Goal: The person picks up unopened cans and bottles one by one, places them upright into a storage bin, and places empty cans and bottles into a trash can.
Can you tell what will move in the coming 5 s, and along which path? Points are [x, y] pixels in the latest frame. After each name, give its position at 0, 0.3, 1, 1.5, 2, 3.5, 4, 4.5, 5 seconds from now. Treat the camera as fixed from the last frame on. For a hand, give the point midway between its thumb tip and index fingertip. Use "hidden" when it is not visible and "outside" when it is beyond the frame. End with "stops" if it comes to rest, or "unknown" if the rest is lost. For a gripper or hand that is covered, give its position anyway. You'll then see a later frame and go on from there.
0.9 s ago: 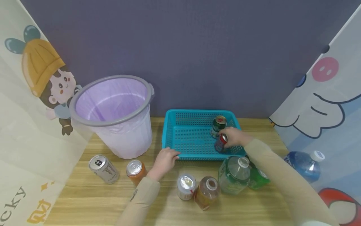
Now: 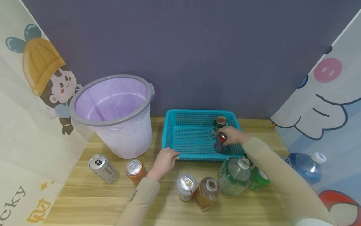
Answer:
right hand: [222, 139] [223, 139] [223, 136] [228, 133] [235, 134] [248, 156] [250, 164] [255, 173] [255, 180]

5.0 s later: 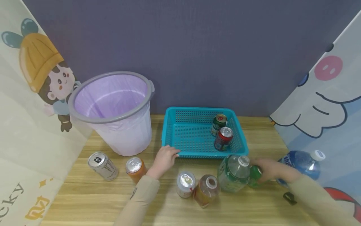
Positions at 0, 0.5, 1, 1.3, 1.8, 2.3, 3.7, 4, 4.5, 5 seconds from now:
bright green soda can: [256, 175] [255, 175] [256, 175] [257, 172] [257, 162] [259, 148] [248, 137] [240, 136] [224, 133] [214, 131]
right hand: [255, 178] [259, 178] [259, 177] [261, 172] [261, 163] [263, 147] [252, 137] [244, 136] [227, 131] [215, 130]

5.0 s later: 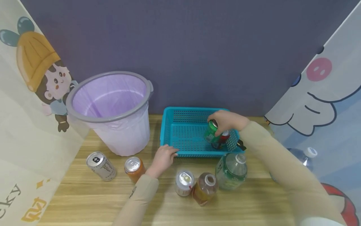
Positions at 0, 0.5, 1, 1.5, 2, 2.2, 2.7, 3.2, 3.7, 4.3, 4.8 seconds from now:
bright green soda can: [212, 130] [206, 128] [201, 126] [200, 127] [200, 128] [200, 128] [200, 128] [199, 127] [199, 127] [200, 126] [201, 125]
right hand: [213, 129] [206, 124] [201, 120] [201, 123] [201, 125] [201, 125] [200, 123] [199, 122] [199, 121] [202, 114] [207, 110]

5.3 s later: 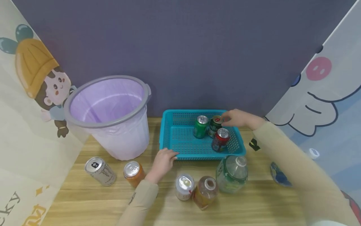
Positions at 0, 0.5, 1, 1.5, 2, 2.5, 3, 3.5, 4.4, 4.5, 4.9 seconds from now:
left hand: [179, 157] [179, 156] [179, 156] [179, 156] [180, 156] [188, 164] [191, 169] [189, 172] [191, 186] [191, 188] [191, 190]
right hand: [223, 123] [236, 139] [240, 143] [241, 144] stops

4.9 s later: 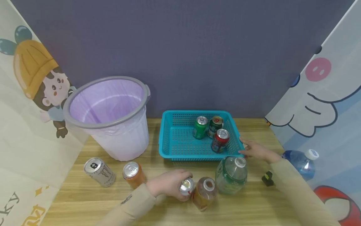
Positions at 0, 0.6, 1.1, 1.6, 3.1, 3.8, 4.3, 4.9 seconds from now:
silver soda can with red markings: [186, 188] [185, 187] [183, 177] [182, 162] [196, 139] [200, 143] [203, 142] [204, 142]
left hand: [190, 191] [188, 192] [187, 182] [187, 165] [200, 138] [203, 142] [206, 141] [208, 140]

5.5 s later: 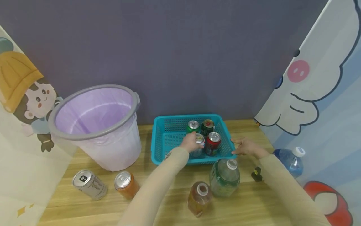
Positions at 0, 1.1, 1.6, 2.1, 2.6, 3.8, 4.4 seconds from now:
left hand: [202, 141] [200, 140] [199, 136] [204, 141] [200, 148] [163, 157] [143, 172]

